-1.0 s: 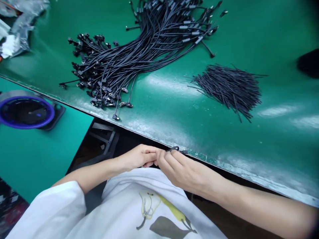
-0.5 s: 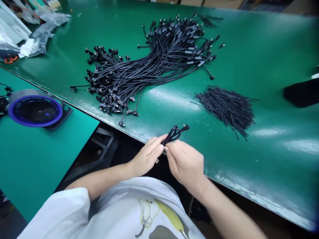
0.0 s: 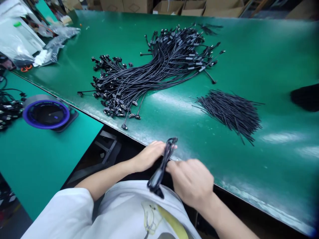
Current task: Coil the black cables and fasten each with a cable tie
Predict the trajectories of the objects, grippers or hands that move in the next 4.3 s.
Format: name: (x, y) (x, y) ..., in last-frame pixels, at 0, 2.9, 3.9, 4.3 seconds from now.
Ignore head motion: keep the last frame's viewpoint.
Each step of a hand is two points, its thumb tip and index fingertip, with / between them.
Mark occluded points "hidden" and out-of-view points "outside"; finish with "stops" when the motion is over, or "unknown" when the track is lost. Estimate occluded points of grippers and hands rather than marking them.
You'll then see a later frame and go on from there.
left hand: (163, 148)/(177, 158) (254, 180)/(231, 187) (143, 78)/(134, 68) (138, 70)/(134, 68)
right hand: (172, 166)/(168, 166) (231, 132)/(223, 129) (225, 131)/(219, 128) (227, 130)/(221, 127)

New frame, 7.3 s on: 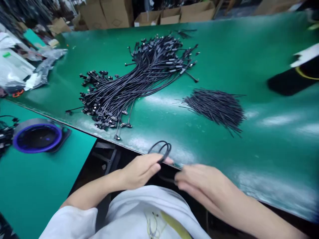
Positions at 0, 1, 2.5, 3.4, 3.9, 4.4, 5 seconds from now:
black cable with connectors: (162, 151) (167, 156) (153, 142) (176, 155) (148, 130) (148, 128) (172, 138)
left hand: (158, 163)/(168, 163) (166, 166)/(164, 174) (143, 150)/(143, 163) (164, 170)/(175, 172) (125, 137)/(137, 128) (132, 131)/(140, 126) (162, 146)/(165, 159)

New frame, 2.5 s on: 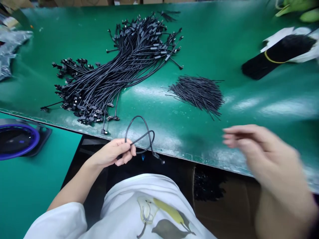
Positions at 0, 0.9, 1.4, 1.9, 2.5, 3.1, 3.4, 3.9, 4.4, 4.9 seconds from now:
black cable with connectors: (141, 133) (162, 142) (133, 120) (134, 119) (158, 126) (157, 148) (156, 161) (159, 142) (138, 129) (152, 151)
left hand: (130, 142)/(131, 154) (151, 158)/(161, 159) (109, 130)/(122, 119) (117, 123)/(126, 117) (148, 135)/(152, 147) (160, 162)/(158, 166) (161, 169)/(159, 175) (157, 142)/(155, 151) (140, 128)/(143, 134) (158, 150)/(154, 164)

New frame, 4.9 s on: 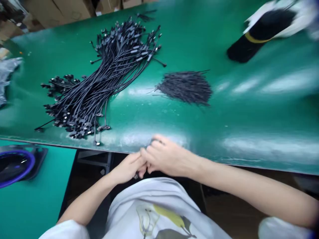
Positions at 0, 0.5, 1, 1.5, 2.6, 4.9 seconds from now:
black cable with connectors: (143, 158) (154, 170) (163, 160) (141, 129) (139, 174) (128, 154)
left hand: (148, 157)/(147, 171) (155, 173)/(149, 180) (160, 157)/(156, 167) (144, 133)/(146, 141) (153, 167)/(152, 170) (149, 171)/(153, 180)
right hand: (147, 167)/(143, 158) (159, 172)/(166, 173) (165, 158)/(173, 155) (215, 79)/(212, 82) (154, 168)/(154, 164) unknown

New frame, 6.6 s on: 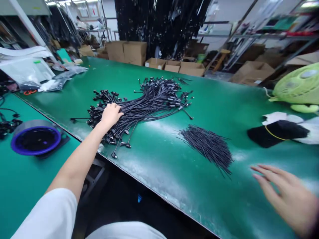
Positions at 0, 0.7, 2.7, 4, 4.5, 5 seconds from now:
black cable with connectors: hidden hidden (179, 131) (171, 187) (162, 185) (160, 191)
left hand: (122, 112)/(121, 108) (119, 98)/(120, 96) (150, 135)/(153, 138) (167, 194)/(164, 195) (154, 175)/(153, 190) (160, 205)/(161, 200)
right hand: (254, 176)/(238, 169) (160, 159)/(157, 161) (200, 213)/(193, 216) (172, 189)/(173, 187) (165, 171)/(160, 171) (170, 168)/(162, 173)

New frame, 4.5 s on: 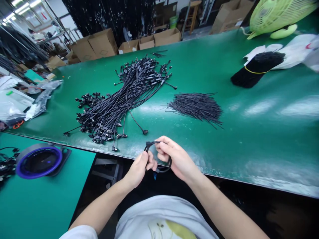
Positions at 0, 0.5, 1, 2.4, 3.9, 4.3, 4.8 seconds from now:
black cable with connectors: (158, 156) (158, 162) (145, 150) (147, 145) (156, 176) (162, 178) (170, 170)
left hand: (147, 151)/(153, 164) (160, 173)/(163, 169) (146, 154)/(148, 153) (147, 151)/(151, 161) (165, 169)/(161, 179) (171, 177)/(164, 184) (178, 162)/(171, 177)
right hand: (156, 143)/(153, 146) (159, 140)/(156, 147) (154, 164)/(153, 154) (162, 154)/(162, 151) (166, 169)/(157, 164) (176, 176)/(175, 176) (182, 165)/(183, 166)

